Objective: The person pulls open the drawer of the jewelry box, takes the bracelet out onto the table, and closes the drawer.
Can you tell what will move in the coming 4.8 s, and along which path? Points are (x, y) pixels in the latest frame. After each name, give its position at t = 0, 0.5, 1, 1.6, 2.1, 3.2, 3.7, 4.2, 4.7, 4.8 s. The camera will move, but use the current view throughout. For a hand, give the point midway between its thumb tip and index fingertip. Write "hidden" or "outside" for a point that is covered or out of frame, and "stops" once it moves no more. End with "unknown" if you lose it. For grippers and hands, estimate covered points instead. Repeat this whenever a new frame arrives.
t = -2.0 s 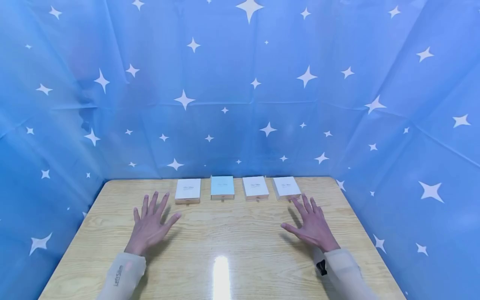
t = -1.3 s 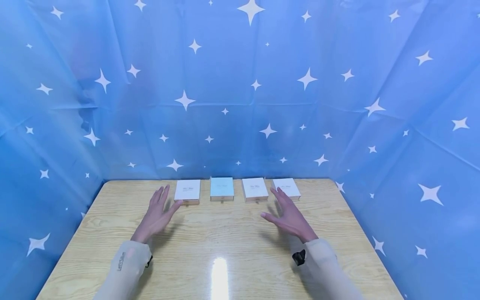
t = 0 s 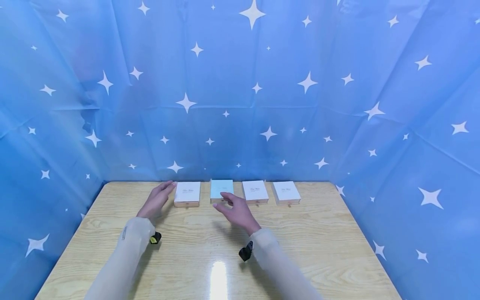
white drawer-style jewelry box: (187, 193) (187, 193) (188, 193) (188, 193) (188, 196) (190, 211) (193, 219) stops
left hand: (178, 182) (185, 181) (184, 184) (184, 184) (185, 189) (184, 211) (188, 221) (188, 223) (197, 213) (199, 214)
right hand: (223, 199) (208, 198) (203, 205) (204, 199) (205, 201) (211, 207) (212, 208) (211, 208) (215, 210) (215, 212)

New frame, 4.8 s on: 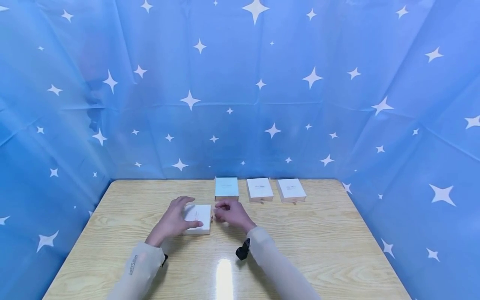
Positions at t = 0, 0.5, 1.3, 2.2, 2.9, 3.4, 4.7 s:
left hand: (204, 211) (209, 217) stops
right hand: (220, 210) (218, 217) (218, 220) (221, 220) (223, 220) (225, 221) (232, 220)

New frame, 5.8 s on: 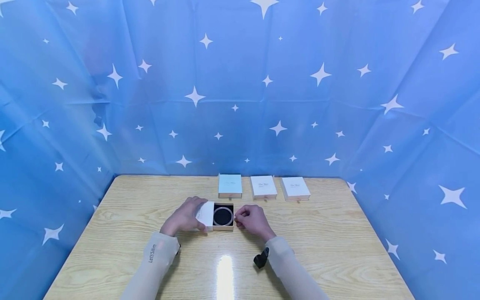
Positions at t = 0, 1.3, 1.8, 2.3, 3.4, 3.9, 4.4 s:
right hand: (242, 217) (238, 210) (227, 216) (222, 217) (222, 217) (221, 214) (221, 213)

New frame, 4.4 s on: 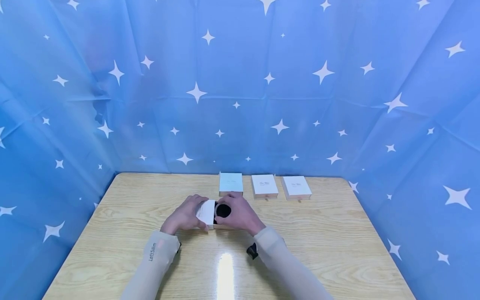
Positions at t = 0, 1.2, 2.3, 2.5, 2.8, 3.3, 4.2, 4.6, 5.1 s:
pale bangle bracelet: (223, 212) (225, 255) (229, 267) stops
right hand: (222, 212) (223, 256) (228, 274) (227, 273) (225, 272) (224, 251) (245, 209) (245, 216) (243, 216)

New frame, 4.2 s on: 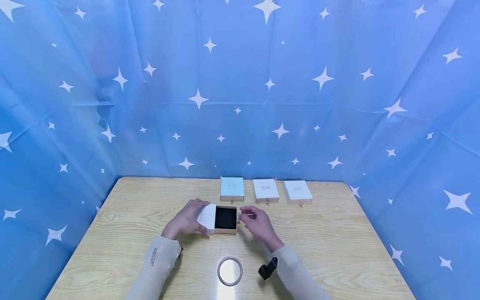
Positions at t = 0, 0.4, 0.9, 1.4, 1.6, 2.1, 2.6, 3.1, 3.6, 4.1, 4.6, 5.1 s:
right hand: (246, 212) (246, 220) (244, 220) (244, 220) (245, 220) (243, 219) (240, 219) (238, 219) (234, 219) (231, 219) (227, 220) (222, 219)

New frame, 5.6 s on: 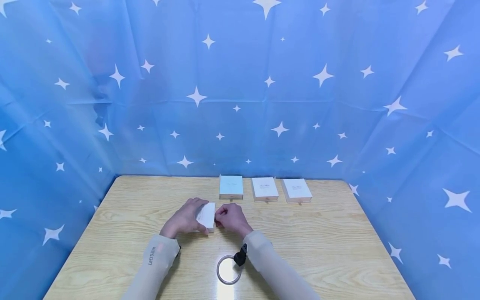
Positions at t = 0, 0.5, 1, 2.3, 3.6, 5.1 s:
white drawer-style jewelry box: (203, 216) (203, 217) (202, 217) (200, 217) (199, 211) (189, 200)
left hand: (214, 217) (215, 215) (206, 206) (198, 221) (193, 211) (188, 192)
right hand: (221, 218) (221, 213) (220, 208) (214, 211) (211, 212) (203, 206)

